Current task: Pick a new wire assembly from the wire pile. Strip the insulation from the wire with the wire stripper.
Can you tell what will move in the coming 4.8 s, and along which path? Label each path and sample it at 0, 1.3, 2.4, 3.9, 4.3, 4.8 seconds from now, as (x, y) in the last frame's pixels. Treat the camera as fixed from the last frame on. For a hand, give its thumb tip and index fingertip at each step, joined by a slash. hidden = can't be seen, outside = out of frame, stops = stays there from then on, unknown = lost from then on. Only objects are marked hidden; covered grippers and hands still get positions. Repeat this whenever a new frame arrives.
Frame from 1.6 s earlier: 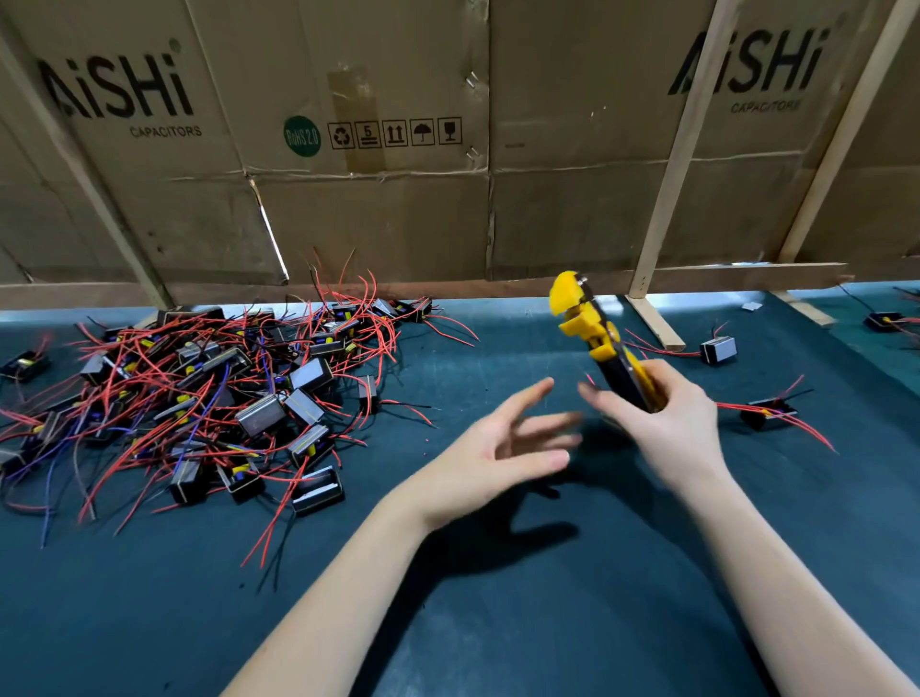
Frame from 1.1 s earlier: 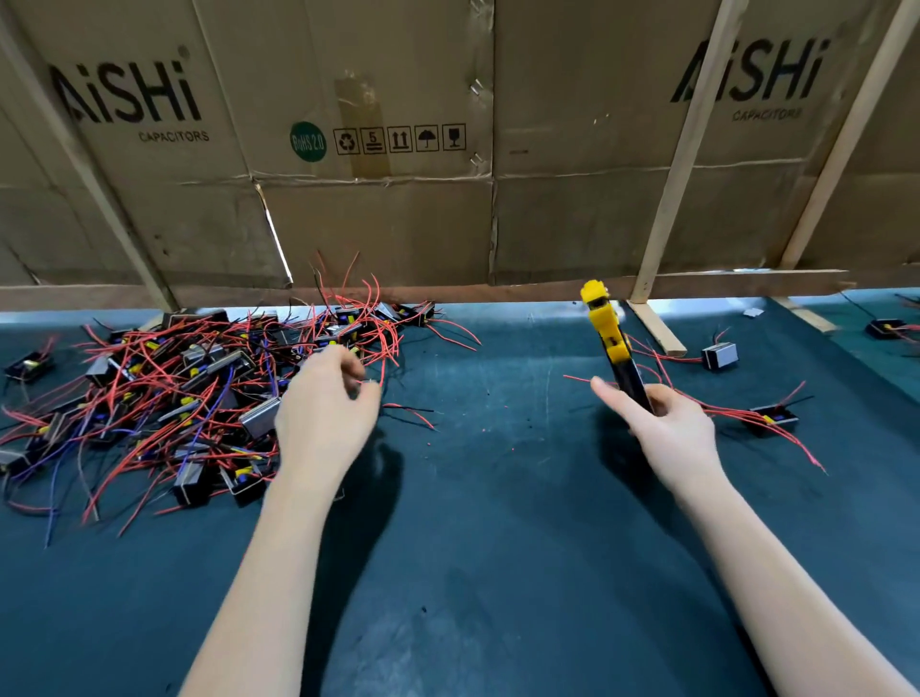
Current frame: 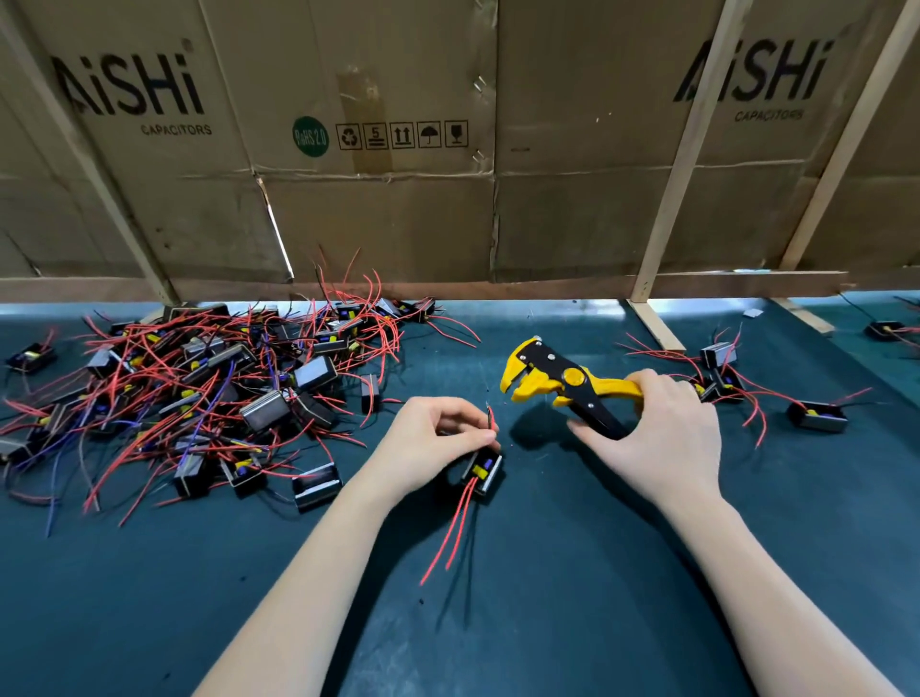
yellow and black wire stripper: (571, 384) (548, 395) (554, 391) (546, 399) stops
small black module with red wires: (483, 471) (460, 462) stops
right hand: (574, 420)/(629, 397) (572, 427)/(620, 396) (574, 425)/(627, 419) (569, 427)/(618, 404) (573, 424)/(618, 408) (575, 437)/(624, 429)

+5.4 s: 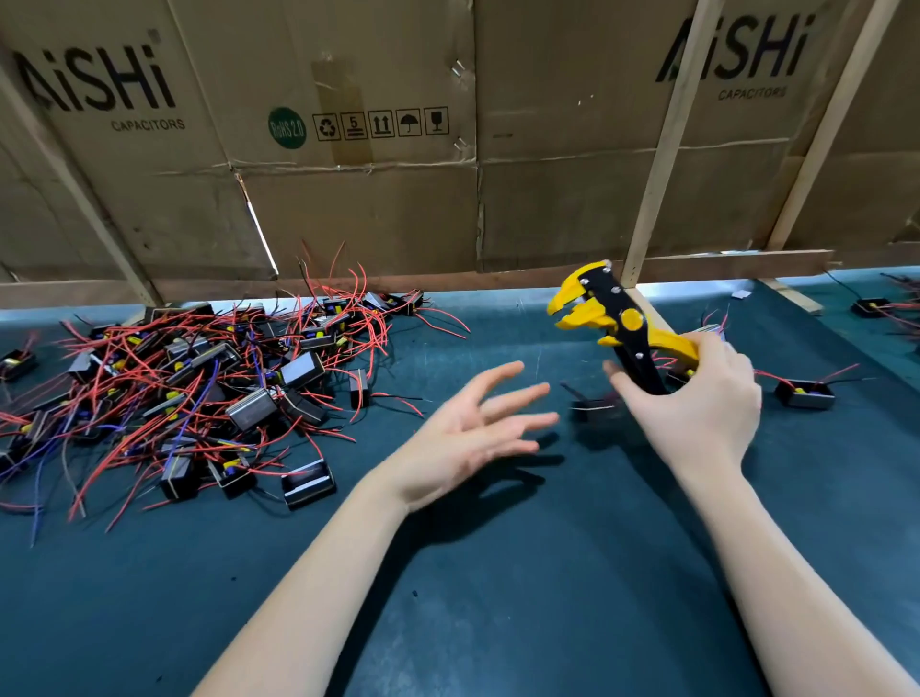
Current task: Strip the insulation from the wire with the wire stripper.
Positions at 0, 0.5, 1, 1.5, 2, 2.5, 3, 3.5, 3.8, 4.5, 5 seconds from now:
yellow and black wire stripper: (624, 323) (619, 332) (568, 356) (582, 348) (574, 355) (565, 367) (562, 369) (560, 373) (560, 373) (558, 375) (550, 382)
small black module with red and black wires: (359, 389) (356, 388) (352, 386) (374, 360) (451, 444) (454, 451) (473, 458) (478, 459) (472, 472) (440, 481) (427, 475)
left hand: (521, 431)/(532, 383) (364, 375)/(357, 349) (360, 383)/(355, 374) (368, 352)/(388, 355) (442, 406)/(452, 410) (463, 417)/(459, 419) (469, 424)/(455, 422) (470, 429)/(455, 420) (471, 437)/(478, 424) (474, 427)/(478, 427) (465, 415)/(468, 419)
right hand: (611, 361)/(673, 350) (601, 368)/(656, 364) (566, 391)/(619, 374) (575, 382)/(625, 370) (573, 390)/(626, 373) (572, 399)/(624, 381) (570, 403)/(623, 384) (570, 407)/(620, 386) (571, 408)/(621, 387) (571, 408)/(621, 387) (567, 415)/(615, 389)

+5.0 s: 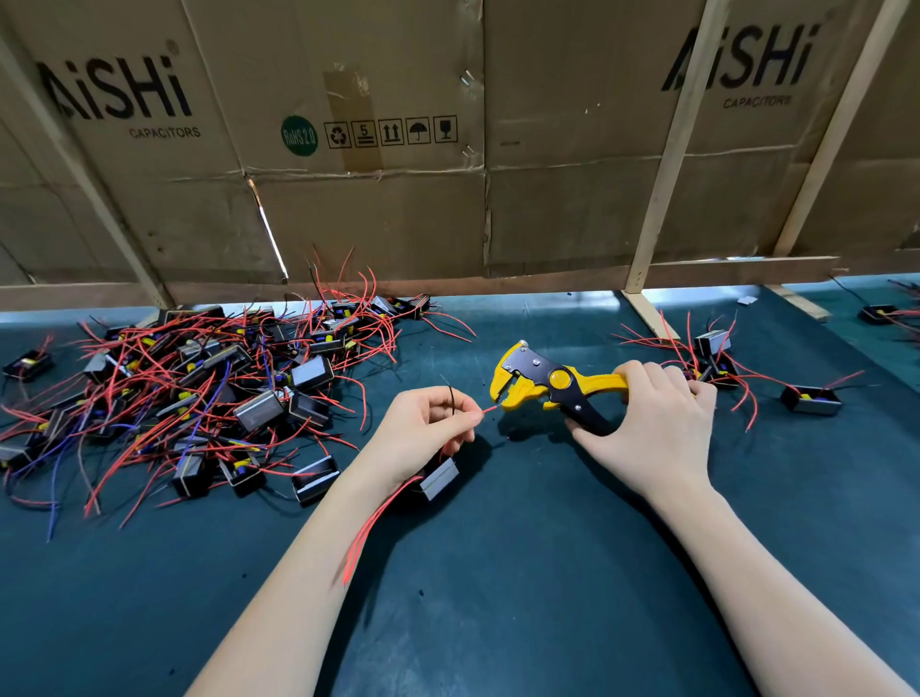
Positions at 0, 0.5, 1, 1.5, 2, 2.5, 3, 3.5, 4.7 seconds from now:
yellow and black wire stripper: (558, 385) (547, 383) (544, 384) (544, 384) (543, 385) (545, 387) (574, 370) (579, 372) (541, 393)
small black module with red and black wires: (437, 477) (439, 476) (438, 478) (436, 478) (434, 478) (429, 482) (414, 474) (425, 482) (427, 485)
left hand: (474, 418)/(477, 422) (478, 404)/(479, 415) (477, 410)/(478, 416) (479, 411)/(479, 417) (478, 413)/(478, 420) (480, 421)/(479, 427) (468, 403)/(470, 414) (471, 395)/(477, 393) (471, 413)/(479, 428)
right hand: (575, 418)/(622, 392) (566, 420)/(612, 392) (569, 421)/(611, 397) (568, 420)/(614, 396) (567, 425)/(612, 404) (572, 424)/(618, 420) (585, 408)/(637, 384) (585, 409)/(636, 385) (562, 432)/(603, 397)

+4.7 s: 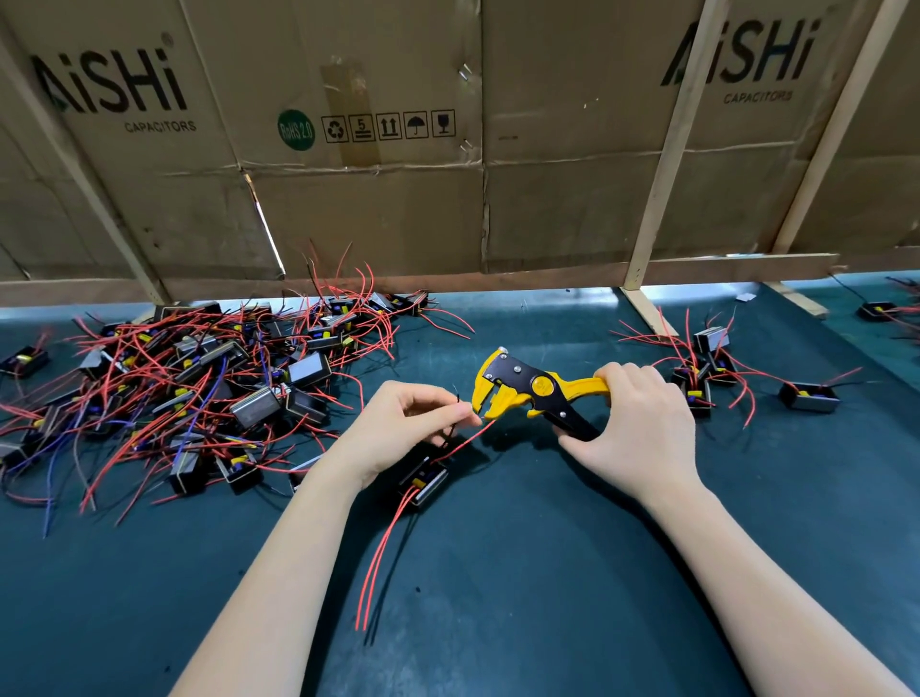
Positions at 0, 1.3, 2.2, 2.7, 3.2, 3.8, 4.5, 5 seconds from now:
left hand: (468, 410)/(476, 425) (474, 421)/(475, 434) (471, 427)/(472, 440) (466, 432)/(469, 443) (469, 430)/(470, 440) (471, 399)/(477, 414) (458, 418)/(478, 425) (472, 419)/(472, 429)
right hand: (560, 429)/(601, 394) (556, 426)/(601, 396) (552, 435)/(600, 413) (553, 436)/(598, 412) (553, 438)/(598, 416) (553, 427)/(590, 380) (549, 425)/(595, 401) (562, 428)/(602, 398)

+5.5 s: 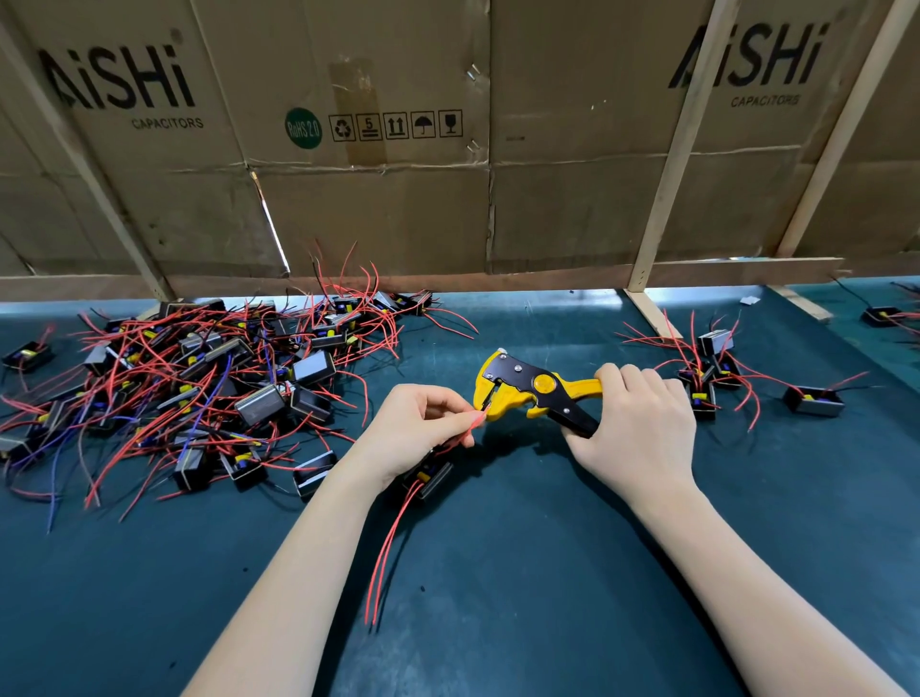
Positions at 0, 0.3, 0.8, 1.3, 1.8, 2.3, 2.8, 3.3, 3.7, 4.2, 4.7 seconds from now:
yellow and black wire stripper: (542, 391) (543, 392) (544, 394) (540, 400) (567, 387) (569, 386) (565, 386) (617, 353) (658, 337) (620, 357) (693, 328)
small black module with red and black wires: (430, 477) (428, 475) (428, 474) (427, 476) (413, 477) (405, 475) (397, 480) (664, 446) (658, 514) (656, 512) (667, 450)
left hand: (481, 416)/(478, 428) (482, 419)/(479, 429) (483, 423)/(478, 431) (479, 425)/(478, 436) (465, 421)/(475, 431) (464, 407)/(469, 418) (476, 427)/(458, 430) (543, 461)/(548, 382) (517, 434)/(529, 426) (573, 491)/(563, 486) (579, 449)/(569, 385)
right hand: (566, 416)/(611, 396) (569, 422)/(611, 403) (573, 430)/(612, 412) (565, 433)/(609, 429) (579, 415)/(631, 396) (575, 410)/(629, 394) (571, 412)/(623, 396) (618, 380)/(666, 381) (652, 369)/(700, 370) (596, 396)/(627, 401) (657, 368)/(663, 376)

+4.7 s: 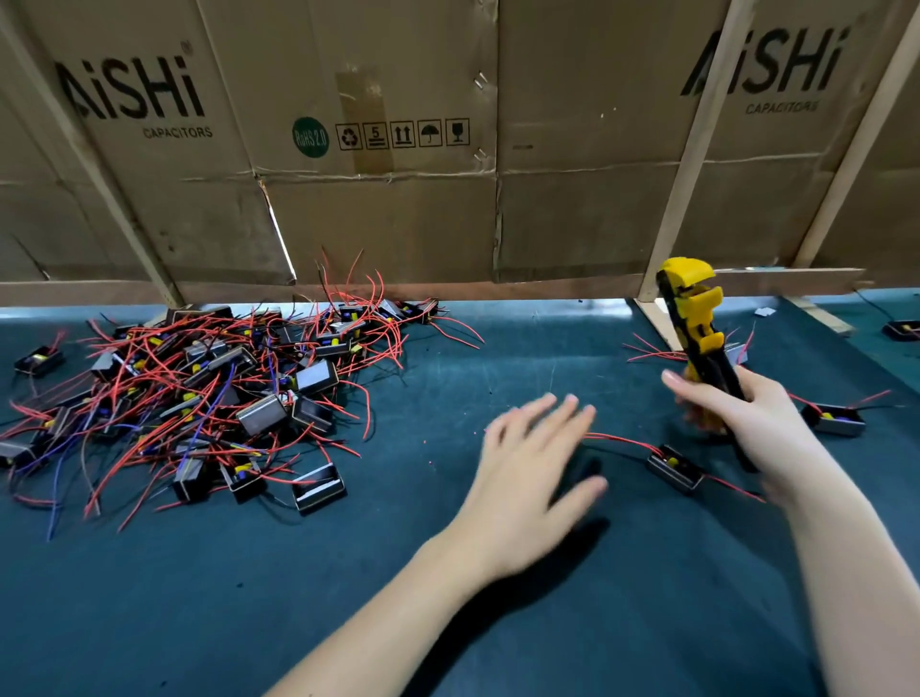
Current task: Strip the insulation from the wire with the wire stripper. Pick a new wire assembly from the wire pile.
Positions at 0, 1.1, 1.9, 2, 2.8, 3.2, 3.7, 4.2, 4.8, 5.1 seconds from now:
yellow and black wire stripper: (704, 342) (621, 363) (600, 367) (592, 372) (584, 391) (582, 399) (559, 398) (556, 398) (554, 407) (560, 398)
small black module with red and black wires: (676, 469) hidden (750, 433) stops
small black module with curved red wires: (316, 378) (438, 373) (431, 439) (431, 439) (448, 431) stops
left hand: (584, 465)/(574, 398) (428, 370)/(449, 344) (360, 363)/(378, 341) (404, 372)/(416, 361) (486, 426)/(488, 427) (486, 422)/(493, 427) (483, 416)/(497, 436) (482, 420)/(496, 443) (485, 427)/(495, 453) (488, 425)/(492, 454)
right hand: (666, 383)/(672, 391) (604, 388)/(641, 384) (594, 388)/(636, 381) (586, 394)/(625, 383) (588, 424)/(650, 417) (588, 430)/(647, 418) (572, 424)/(629, 412) (578, 419)/(628, 420) (571, 445)/(623, 454) (570, 427)/(630, 438)

